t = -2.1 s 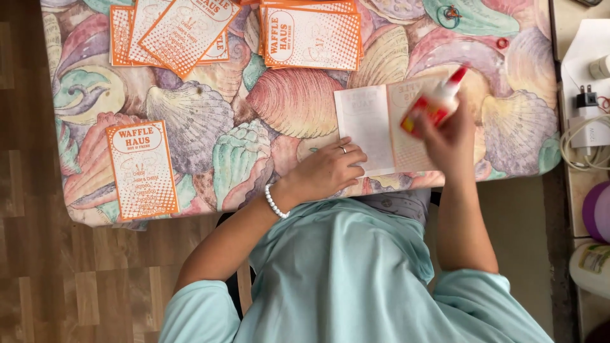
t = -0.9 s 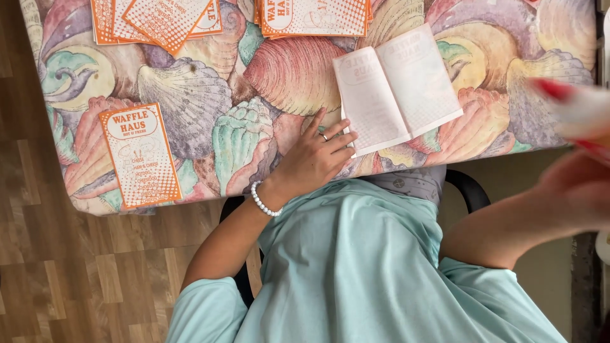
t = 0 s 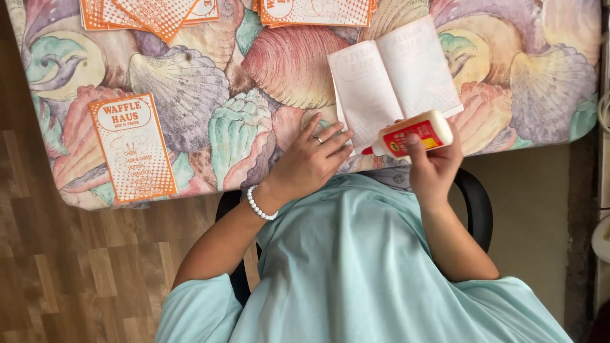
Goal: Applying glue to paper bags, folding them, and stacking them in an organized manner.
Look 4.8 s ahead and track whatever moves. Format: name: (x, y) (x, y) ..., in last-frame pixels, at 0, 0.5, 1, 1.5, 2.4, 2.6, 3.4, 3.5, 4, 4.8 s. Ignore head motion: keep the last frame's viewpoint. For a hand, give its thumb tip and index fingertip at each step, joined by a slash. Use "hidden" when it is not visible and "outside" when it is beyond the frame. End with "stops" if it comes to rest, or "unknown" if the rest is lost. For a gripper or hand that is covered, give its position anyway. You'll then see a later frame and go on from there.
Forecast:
white glue bottle with red nozzle: (414, 135) (392, 143) (387, 150) (390, 146) (383, 151) (389, 148) (395, 144) (392, 145) (417, 136) (461, 125)
right hand: (415, 138)/(427, 125) (382, 147)/(400, 127) (377, 157)/(392, 132) (378, 154)/(396, 128) (374, 158)/(388, 136) (380, 154)/(393, 134) (383, 148)/(401, 129) (381, 149)/(397, 131) (413, 138)/(429, 124) (463, 121)/(482, 123)

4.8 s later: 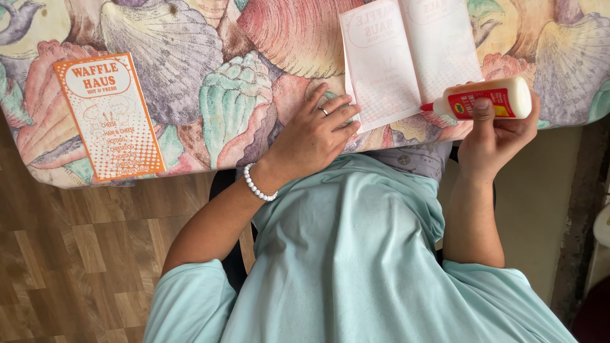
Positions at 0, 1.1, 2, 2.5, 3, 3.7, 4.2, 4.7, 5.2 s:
white glue bottle with red nozzle: (482, 101) (548, 83) (547, 84) (480, 87) (422, 106) (402, 103) (399, 95) (396, 97) (391, 76)
left hand: (354, 133)/(357, 126) (353, 135)/(358, 126) (352, 105)/(357, 88) (360, 116)/(354, 86) (364, 129)/(354, 84) (361, 132)/(327, 64) (364, 135)/(352, 76) (365, 137)/(349, 72) (364, 137)/(345, 70)
right hand: (485, 97)/(504, 99) (556, 82)/(598, 74) (574, 82)/(574, 64) (492, 82)/(498, 65) (419, 106)/(431, 91) (391, 104)/(406, 95) (390, 96)/(405, 84) (385, 97)/(401, 84) (380, 77)/(395, 65)

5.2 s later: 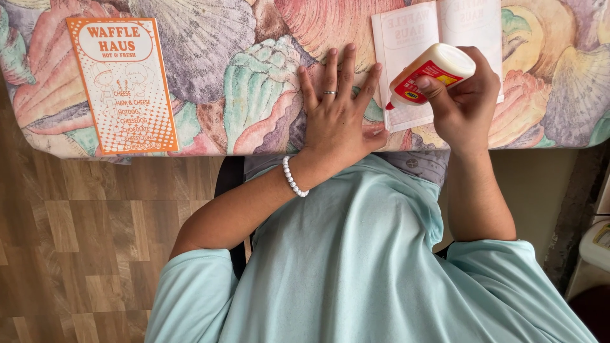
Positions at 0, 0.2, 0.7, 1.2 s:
white glue bottle with red nozzle: (431, 75) (440, 79) (430, 70) (429, 53)
right hand: (421, 75)/(436, 64) (428, 77)/(445, 67) (418, 68)/(434, 57) (416, 52)/(435, 40)

